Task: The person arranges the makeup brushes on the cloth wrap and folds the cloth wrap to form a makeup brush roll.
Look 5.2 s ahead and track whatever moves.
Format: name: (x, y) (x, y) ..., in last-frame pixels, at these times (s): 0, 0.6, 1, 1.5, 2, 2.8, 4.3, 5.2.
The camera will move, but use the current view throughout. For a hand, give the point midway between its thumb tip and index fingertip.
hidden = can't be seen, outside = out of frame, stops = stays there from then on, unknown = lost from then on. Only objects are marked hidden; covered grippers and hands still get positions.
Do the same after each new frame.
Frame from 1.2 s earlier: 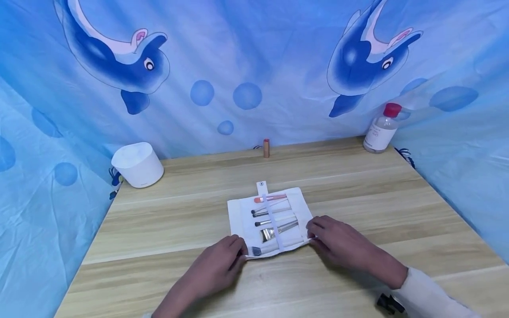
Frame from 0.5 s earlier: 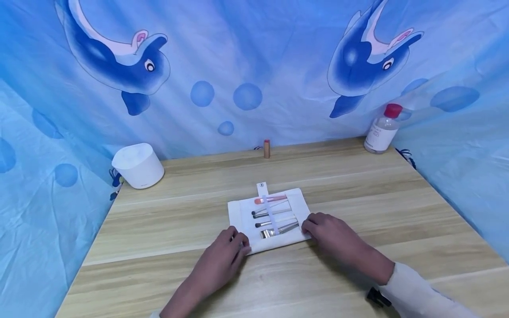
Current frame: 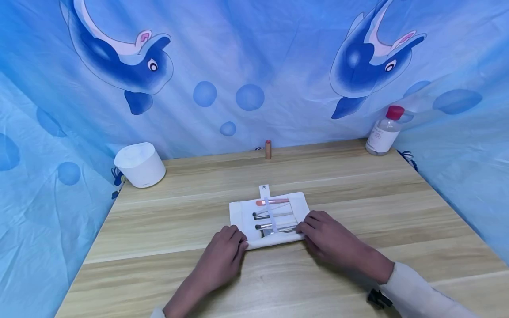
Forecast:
white cloth makeup brush wrap: (270, 221) (269, 219) (268, 219) (269, 220) (268, 219) (269, 223) (266, 227) (263, 228)
left hand: (241, 247) (240, 234) (243, 240) (241, 227) (243, 233) (239, 227) (253, 229) (251, 229)
right hand: (298, 237) (296, 227) (295, 230) (292, 223) (289, 223) (286, 218) (277, 227) (264, 224)

